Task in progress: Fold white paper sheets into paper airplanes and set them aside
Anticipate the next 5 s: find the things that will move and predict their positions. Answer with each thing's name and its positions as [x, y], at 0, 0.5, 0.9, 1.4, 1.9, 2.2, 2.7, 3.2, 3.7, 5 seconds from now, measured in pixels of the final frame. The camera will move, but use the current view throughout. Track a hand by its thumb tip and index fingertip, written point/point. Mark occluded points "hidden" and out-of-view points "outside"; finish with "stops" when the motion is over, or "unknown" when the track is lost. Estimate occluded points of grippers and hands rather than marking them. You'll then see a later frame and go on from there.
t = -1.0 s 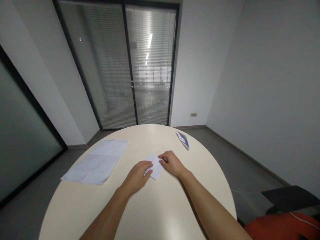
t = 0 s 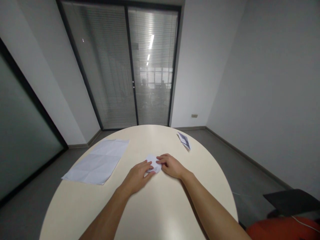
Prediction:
left hand: [154, 172]/[155, 168] [152, 168]/[154, 166] [148, 166]/[151, 165] [145, 167]/[148, 158] [144, 168]/[151, 162] [145, 169]/[153, 164] [149, 169]/[156, 166] [151, 172]/[154, 168] [150, 172]/[152, 163] [150, 170]/[151, 164]
right hand: [163, 165]/[155, 163] [161, 166]/[156, 164] [160, 163]/[159, 165] [161, 161]/[157, 161] [161, 163]/[156, 162] [159, 165]/[155, 164] [157, 168]/[154, 165] stops

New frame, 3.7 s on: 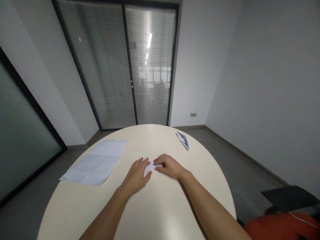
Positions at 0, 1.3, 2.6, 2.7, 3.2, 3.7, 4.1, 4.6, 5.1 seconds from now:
left hand: [149, 172]/[151, 162] [149, 170]/[150, 164] [149, 169]/[149, 162] [149, 169]/[149, 162] [149, 167]/[149, 161] [145, 163]/[148, 158] [147, 161]/[148, 156] [151, 169]/[155, 162] [149, 167]/[150, 160]
right hand: [156, 169]/[153, 166] [157, 169]/[152, 168] [156, 168]/[154, 166] [156, 167]/[154, 165] [156, 166]/[154, 163] [157, 161]/[155, 161] [157, 162]/[154, 155] [158, 160]/[153, 159] [155, 167]/[153, 159]

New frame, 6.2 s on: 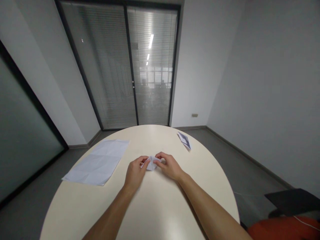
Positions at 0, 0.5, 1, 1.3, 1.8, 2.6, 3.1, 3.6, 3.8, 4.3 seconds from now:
folded white paper boat: [151, 163] [152, 161] [153, 162] [153, 162] [153, 163] [151, 159] [149, 153] [149, 162] [150, 162] [151, 164]
left hand: [149, 160]/[150, 160] [150, 162]/[151, 161] [149, 163]/[151, 161] [149, 163]/[151, 162] [150, 161]/[152, 159] [138, 154]/[139, 155] [131, 153]/[130, 154] [136, 159]/[134, 152] [143, 164]/[144, 154] [152, 171]/[150, 160]
right hand: [155, 162]/[154, 160] [155, 160]/[152, 158] [156, 163]/[153, 159] [156, 163]/[153, 159] [156, 159]/[153, 158] [162, 152]/[162, 152] [166, 149]/[166, 149] [164, 155]/[162, 153] [165, 157]/[162, 155] [154, 168]/[150, 159]

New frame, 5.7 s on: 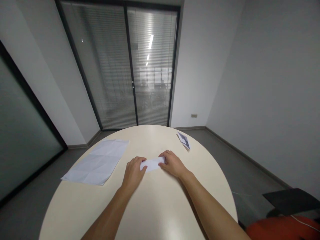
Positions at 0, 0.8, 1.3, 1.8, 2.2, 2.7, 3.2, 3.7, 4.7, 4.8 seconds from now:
folded white paper boat: [151, 164] [160, 145] [171, 141] [175, 141] [175, 140] [175, 140] stops
creased white paper sheet: [98, 161] [98, 161] [98, 161] [98, 161] [98, 161] [98, 161] [97, 161] [97, 161] [141, 170] [146, 172]
left hand: [145, 166]/[146, 160] [140, 163]/[140, 156] [141, 165]/[140, 158] [141, 166]/[141, 158] [142, 166]/[141, 159] [138, 165]/[138, 158] [116, 162]/[114, 159] [114, 159]/[113, 162] [158, 176]/[158, 179] [159, 178]/[163, 179]
right hand: [161, 164]/[159, 158] [172, 148]/[169, 145] [179, 145]/[178, 142] [178, 150]/[177, 144] [175, 151]/[175, 144] [176, 151]/[175, 144] [162, 160]/[159, 154] stops

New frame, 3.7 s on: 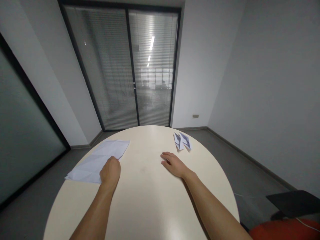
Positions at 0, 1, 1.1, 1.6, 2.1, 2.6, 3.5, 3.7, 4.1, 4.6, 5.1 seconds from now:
creased white paper sheet: [100, 161] [143, 170] [148, 172] [159, 181] [162, 192] [162, 190] [154, 169] [153, 167] [152, 163] stops
left hand: [116, 159]/[115, 163] [159, 176]/[160, 180] [161, 178]/[165, 179] [165, 194]/[167, 174] [152, 166]/[154, 161] [153, 172]/[150, 161] [149, 168]/[149, 160] [149, 168]/[149, 160] [151, 169]/[151, 161] [156, 176]/[154, 162] [154, 172]/[152, 162]
right hand: [163, 162]/[160, 156] [162, 160]/[160, 155] [162, 162]/[161, 156] [159, 161]/[156, 156] [156, 172]/[148, 169] [158, 167]/[157, 157] [155, 169]/[153, 160] [153, 172]/[151, 161] [154, 168]/[151, 160] unknown

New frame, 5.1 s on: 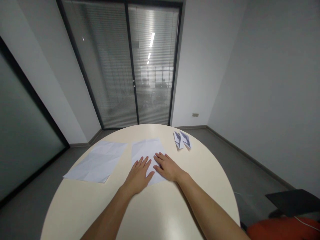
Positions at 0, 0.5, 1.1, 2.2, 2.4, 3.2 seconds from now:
creased white paper sheet: [150, 160] [150, 158] [150, 157] [149, 156] [149, 156] [148, 153]
left hand: [153, 171]/[151, 161] [149, 168]/[151, 161] [151, 172]/[152, 162] [151, 171]/[148, 161] [150, 171]/[147, 160] [147, 167]/[148, 162]
right hand: [155, 167]/[153, 156] [153, 174]/[152, 158] [154, 177]/[153, 159] [156, 177]/[153, 163] [157, 175]/[153, 163] [159, 160]/[158, 161]

